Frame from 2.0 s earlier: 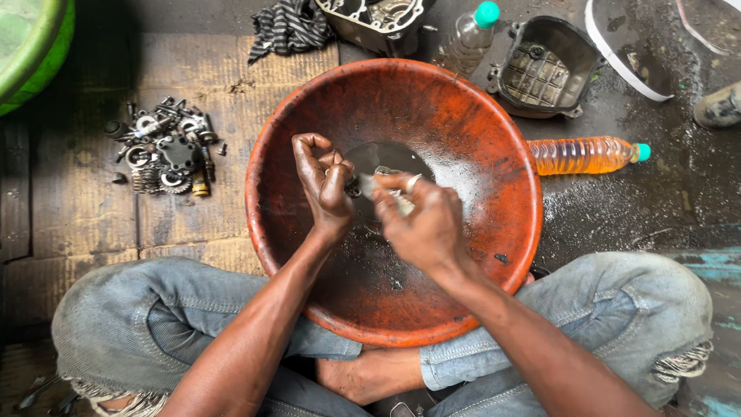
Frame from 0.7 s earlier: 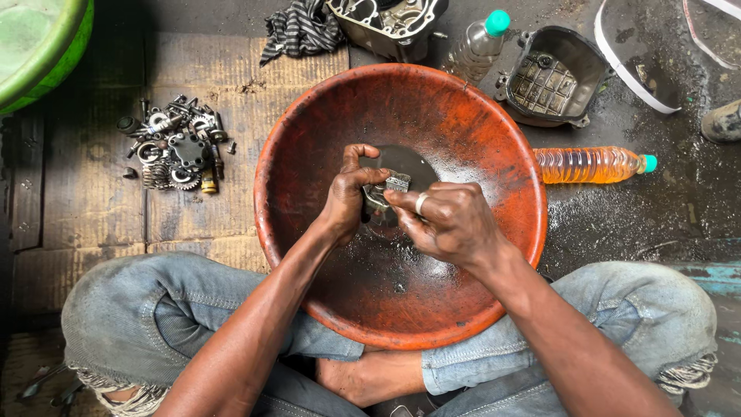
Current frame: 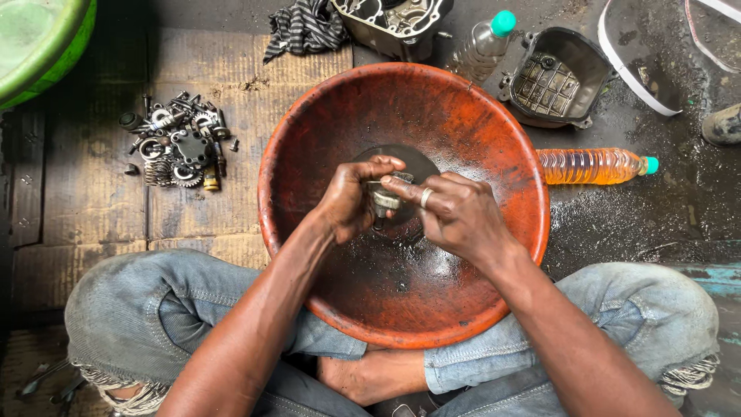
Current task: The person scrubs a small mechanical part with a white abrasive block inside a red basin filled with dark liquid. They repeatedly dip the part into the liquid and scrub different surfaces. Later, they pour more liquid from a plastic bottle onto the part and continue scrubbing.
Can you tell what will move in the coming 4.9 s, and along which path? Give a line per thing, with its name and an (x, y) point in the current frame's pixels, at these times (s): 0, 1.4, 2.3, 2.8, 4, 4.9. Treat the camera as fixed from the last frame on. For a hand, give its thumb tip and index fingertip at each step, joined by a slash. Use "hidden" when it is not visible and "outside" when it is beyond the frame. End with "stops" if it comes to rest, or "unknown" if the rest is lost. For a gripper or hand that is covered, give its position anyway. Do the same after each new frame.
small metal rocker arm with shaft: (384, 200) (396, 196) (395, 192) (396, 194) (399, 194) (395, 201)
flat metal scraper blade: (380, 185) (378, 196) (371, 190) (385, 187) (396, 186) (380, 191)
left hand: (387, 162)/(399, 165) (372, 140)/(412, 164) (381, 154)/(409, 156) (386, 163)/(403, 161) (388, 162)/(401, 164) (394, 163)/(403, 169)
right hand: (429, 204)/(388, 186) (438, 180)/(417, 187) (435, 174)/(410, 174) (438, 177)/(412, 177) stops

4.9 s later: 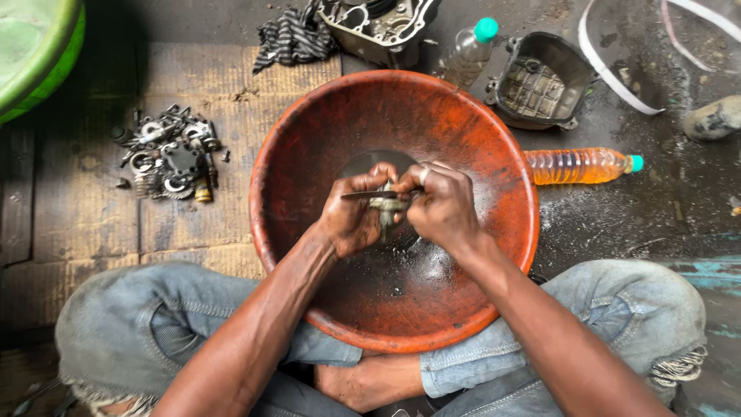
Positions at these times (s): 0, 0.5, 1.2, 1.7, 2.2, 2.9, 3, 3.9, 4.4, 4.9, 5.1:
small metal rocker arm with shaft: (387, 205) (388, 198) (387, 208) (388, 199) (387, 192) (385, 194) (379, 195) (347, 192) (346, 187) (364, 197) (362, 208)
flat metal scraper blade: (370, 196) (399, 149) (382, 193) hidden hidden hidden hidden (399, 249) stops
folded printed abrasive paper: hidden hidden hidden hidden hidden hidden hidden (392, 169) (372, 166) (380, 188) (382, 185)
left hand: (385, 167)/(393, 173) (382, 169)/(392, 171) (384, 167)/(394, 169) (383, 165)/(390, 168) (378, 165)/(386, 163) (378, 159)/(386, 164) (371, 157)/(383, 164) (357, 167)/(340, 176) (339, 160)/(349, 169) (357, 169)/(367, 175) (356, 175)/(372, 172)
right hand: (424, 184)/(403, 181) (429, 167)/(416, 165) (435, 173)/(410, 168) (430, 170)/(412, 168) (433, 169)/(410, 165) (418, 169)/(406, 169) (417, 180)/(399, 177) (397, 181)/(388, 159) (400, 187)/(380, 175) (408, 199)/(370, 189) (401, 198)/(371, 187)

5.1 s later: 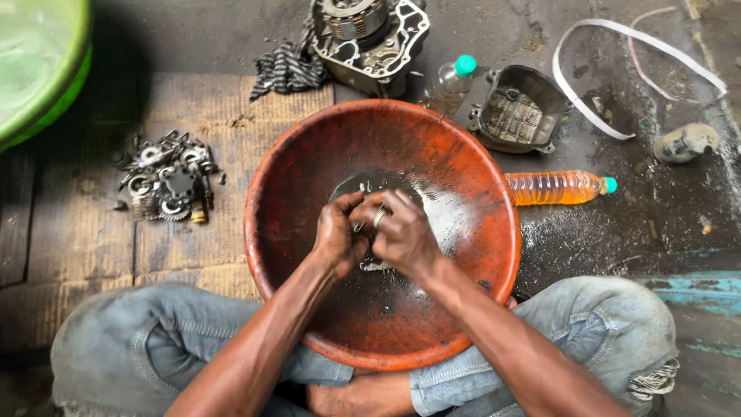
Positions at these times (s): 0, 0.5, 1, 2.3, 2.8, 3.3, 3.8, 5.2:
small metal rocker arm with shaft: (358, 227) (359, 226) (361, 221) (352, 221) (353, 211) (370, 214) (361, 210) (369, 211)
folded printed abrasive paper: (376, 213) (385, 207) (391, 203) (356, 212) (381, 187) (389, 204) (390, 204) (439, 202)
left hand: (352, 196)/(368, 193) (358, 192)/(372, 191) (350, 193)/(360, 205) (353, 201)/(352, 197) (353, 180)/(355, 188) (384, 228)/(385, 201) (376, 222)/(368, 210) (363, 220)/(369, 182)
right hand: (395, 218)/(367, 207) (397, 216)/(364, 208) (408, 205)/(390, 199) (404, 212)/(375, 202) (409, 186)/(399, 173) (388, 214)/(387, 191) (380, 211)/(388, 187) (386, 206)/(388, 205)

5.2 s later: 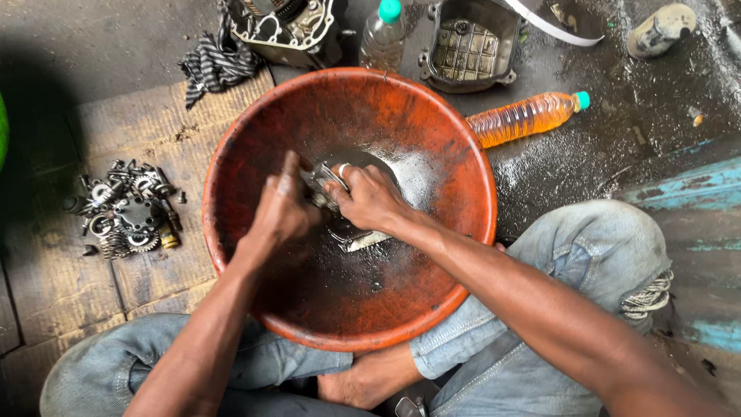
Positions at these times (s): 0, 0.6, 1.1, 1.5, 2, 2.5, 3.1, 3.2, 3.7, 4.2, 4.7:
small metal rocker arm with shaft: (317, 195) (317, 195) (322, 188) (313, 186) (310, 183) (299, 188) (286, 199) (284, 199) (300, 203) (302, 210) (308, 215)
folded printed abrasive paper: (328, 177) (335, 184) (326, 170) (313, 159) (342, 160) (309, 223) stops
left hand: (314, 205)/(310, 165) (323, 214)/(312, 163) (328, 212)/(314, 166) (321, 198)/(308, 173) (325, 196)/(324, 164) (297, 181)/(298, 151) (281, 176)/(291, 172) (276, 169)/(288, 182) (264, 154)/(295, 189) (265, 154)/(297, 194) (281, 160)/(295, 199)
right hand: (333, 185)/(338, 184) (333, 187)/(341, 184) (333, 181)/(332, 180) (329, 175)/(329, 162) (360, 168)/(356, 167) (398, 199)/(383, 186) (361, 165)/(348, 155) (353, 170)/(329, 157) (324, 197)/(311, 183) (315, 205)/(310, 185) (334, 198)/(306, 194)

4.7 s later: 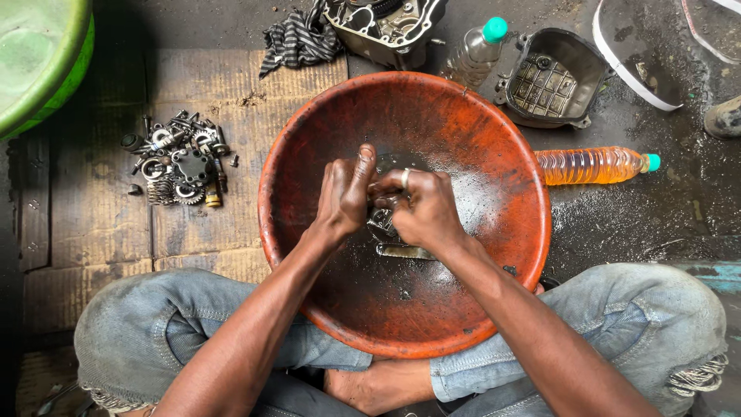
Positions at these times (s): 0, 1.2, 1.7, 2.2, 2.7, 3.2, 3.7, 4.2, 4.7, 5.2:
small metal rocker arm with shaft: (375, 208) (366, 200) (373, 198) (371, 201) (365, 187) (362, 194) (365, 197) (364, 206) (361, 204) (363, 197)
left hand: (366, 149)/(361, 190) (361, 145)/(367, 181) (367, 140)/(366, 181) (361, 140)/(368, 184) (334, 128)/(350, 176) (356, 165)/(370, 163) (366, 169)/(372, 182) (365, 169)/(369, 183) (361, 155)/(376, 177) (361, 168)/(377, 178)
right hand: (402, 197)/(376, 187) (409, 187)/(407, 176) (405, 187)/(398, 173) (406, 187)/(406, 175) (393, 194)/(398, 180) (372, 194)/(380, 170) (394, 190)/(373, 177) (406, 197)/(379, 200) (405, 195)/(374, 199) (397, 203)/(368, 205)

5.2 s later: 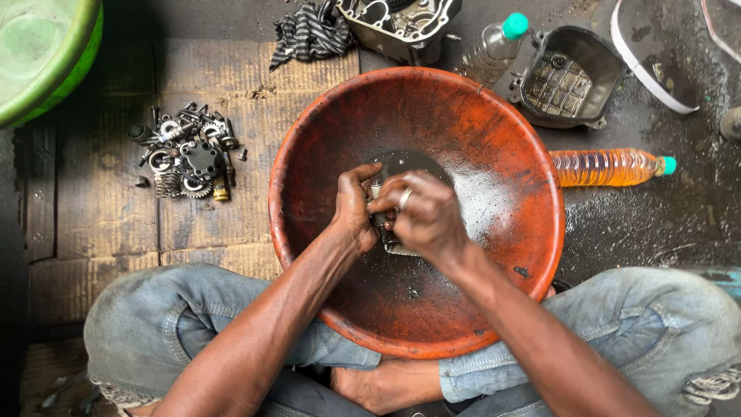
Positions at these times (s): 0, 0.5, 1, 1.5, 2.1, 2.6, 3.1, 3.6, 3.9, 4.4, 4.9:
small metal rocker arm with shaft: (374, 195) (377, 203) (377, 201) (373, 198) (378, 202) (372, 198) (377, 214) (376, 214) (375, 215) (362, 195) (362, 211)
left hand: (373, 165)/(389, 175) (379, 167)/(391, 182) (374, 169)/(388, 180) (373, 166)/(381, 177) (376, 164)/(392, 181) (381, 167)/(388, 173) (382, 183)/(393, 186) (385, 172)/(388, 189) (382, 172)/(388, 193) (353, 158)/(368, 178) (368, 171)/(379, 181)
right hand: (411, 201)/(381, 203) (414, 196)/(390, 193) (409, 195)/(386, 194) (410, 193)/(387, 196) (412, 190)/(388, 177) (393, 205)/(377, 205) (404, 205)/(384, 212) (409, 204)/(387, 210) (405, 209)/(386, 217) (439, 219)/(425, 218) (420, 195)/(414, 180)

